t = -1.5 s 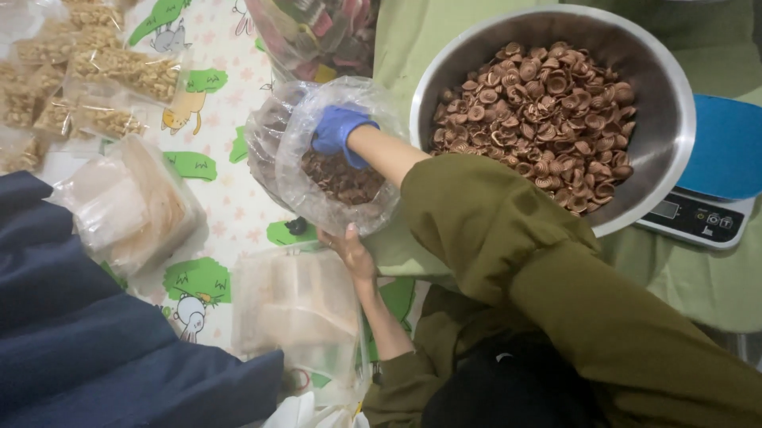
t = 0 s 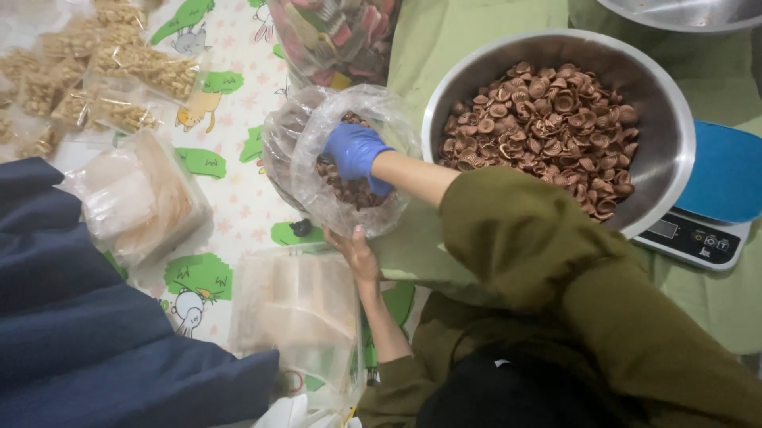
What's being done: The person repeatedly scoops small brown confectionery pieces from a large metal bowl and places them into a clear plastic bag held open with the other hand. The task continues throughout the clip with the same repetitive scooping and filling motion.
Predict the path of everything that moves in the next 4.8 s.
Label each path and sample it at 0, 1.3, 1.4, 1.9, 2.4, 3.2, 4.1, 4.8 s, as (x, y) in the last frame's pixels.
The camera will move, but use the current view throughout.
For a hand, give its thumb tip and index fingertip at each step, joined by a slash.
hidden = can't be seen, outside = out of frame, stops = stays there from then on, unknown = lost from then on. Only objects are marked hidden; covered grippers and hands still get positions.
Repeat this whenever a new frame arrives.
right hand: (335, 169)/(339, 160) (478, 152)/(462, 136) (448, 160)/(435, 152) (361, 201)/(319, 156) (353, 176)/(334, 149) (364, 197)/(333, 182) (390, 161)/(375, 146) (514, 158)/(489, 122)

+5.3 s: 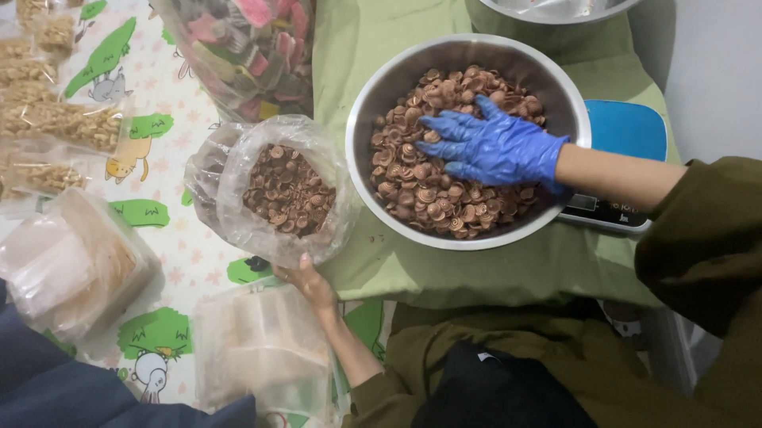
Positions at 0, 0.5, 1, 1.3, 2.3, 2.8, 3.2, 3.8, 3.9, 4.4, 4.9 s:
right hand: (444, 171)/(419, 148) (445, 142)/(427, 129) (290, 213)/(281, 207) (305, 231)/(268, 224) (295, 220)/(276, 209) (301, 234)/(272, 226) (283, 206)/(261, 174) (305, 232)/(261, 210) (306, 236)/(264, 216) (285, 226)/(262, 216) (266, 216)/(255, 205)

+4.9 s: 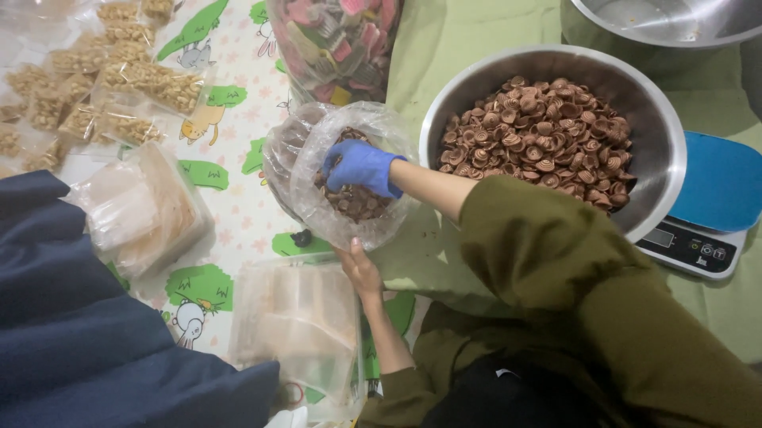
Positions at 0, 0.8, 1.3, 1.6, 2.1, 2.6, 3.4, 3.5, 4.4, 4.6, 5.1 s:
handful of brown snack pieces: (333, 166) (519, 129) hidden hidden hidden hidden hidden hidden hidden hidden hidden
handful of brown snack pieces: hidden hidden hidden hidden hidden hidden (341, 165) (340, 164) (381, 139) (464, 119) hidden
left hand: (353, 240)/(327, 230) (344, 240)/(361, 245) (352, 237)/(331, 233) (350, 240)/(333, 234) (348, 243)/(331, 232) (352, 241)/(334, 228) (352, 239)/(328, 225) (353, 239)/(326, 226) (351, 239)/(332, 232) stops
right hand: (334, 193)/(325, 180) (506, 158)/(491, 139) (509, 208)/(489, 176) (537, 193)/(525, 161) (374, 208)/(359, 188) (362, 220)/(338, 175) (347, 194)/(335, 166) (345, 189)/(334, 157) (381, 165)/(360, 129) (463, 149)/(431, 100) (532, 152)/(514, 121)

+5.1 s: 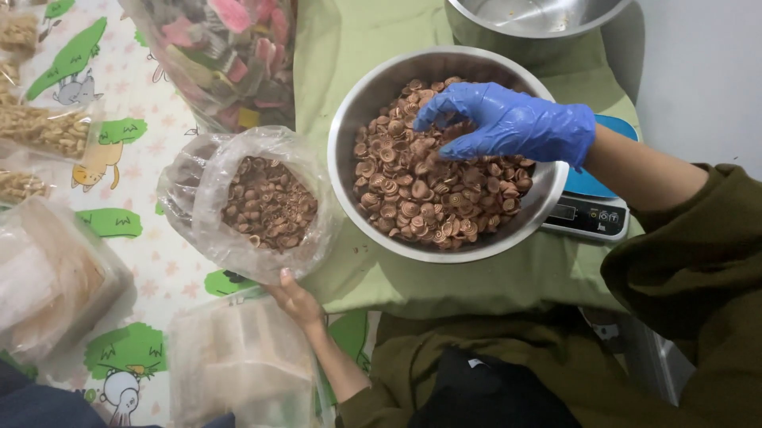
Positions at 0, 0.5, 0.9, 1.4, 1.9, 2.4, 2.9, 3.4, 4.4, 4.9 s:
handful of brown snack pieces: hidden hidden hidden hidden hidden hidden hidden hidden (260, 204) (403, 129)
left hand: (284, 270)/(262, 266) (283, 273)/(277, 263) (275, 269)/(259, 260) (280, 272)/(256, 267) (280, 273)/(256, 268) (281, 272)/(255, 266) (280, 273)/(254, 268) (280, 274)/(253, 265) (281, 275)/(254, 269) (281, 277)/(259, 269)
right hand: (436, 158)/(415, 130) (343, 195)/(328, 190) (236, 213)/(239, 200) (243, 218)/(249, 195) (255, 246)/(251, 230) (262, 252)/(231, 194) (278, 236)/(247, 222) (251, 220)/(244, 211) (232, 219)/(224, 207) (396, 155)/(380, 152)

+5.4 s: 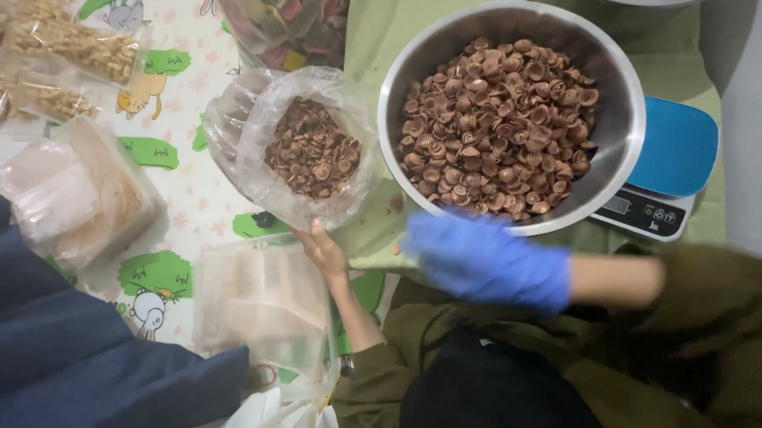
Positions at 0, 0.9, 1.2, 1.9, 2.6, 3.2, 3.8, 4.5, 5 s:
right hand: (409, 268)/(405, 247) (396, 268)/(387, 262) (406, 269)/(402, 267) (470, 175)/(465, 114) (425, 150)/(412, 121) (304, 187)/(277, 155) (319, 196)/(290, 167) (290, 167)/(288, 143) (313, 167)/(283, 110)

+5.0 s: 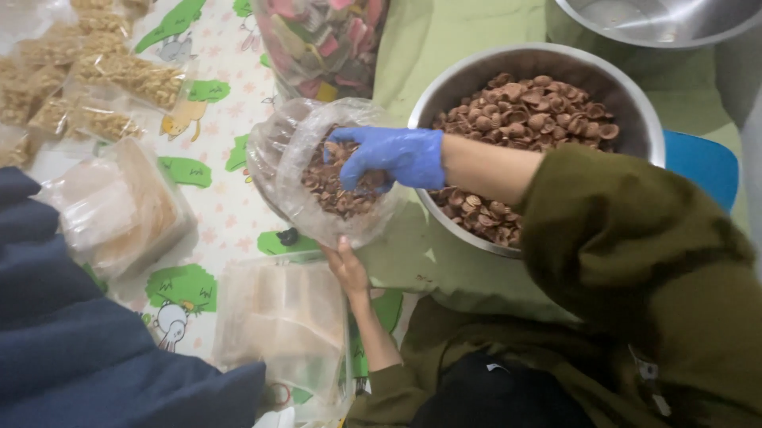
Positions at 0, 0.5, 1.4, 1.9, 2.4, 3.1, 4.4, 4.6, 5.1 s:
handful of brown snack pieces: (345, 157) (495, 93) hidden hidden hidden hidden hidden hidden hidden
handful of brown snack pieces: hidden hidden hidden hidden hidden hidden (327, 171) (333, 170) (485, 99)
right hand: (346, 189)/(321, 138) (489, 137)/(467, 100) (324, 194)/(311, 184) (316, 197)/(312, 186) (326, 200)/(317, 156) (343, 207)/(320, 184) (305, 161)/(312, 146) (309, 158)/(317, 146) (456, 91)/(466, 77)

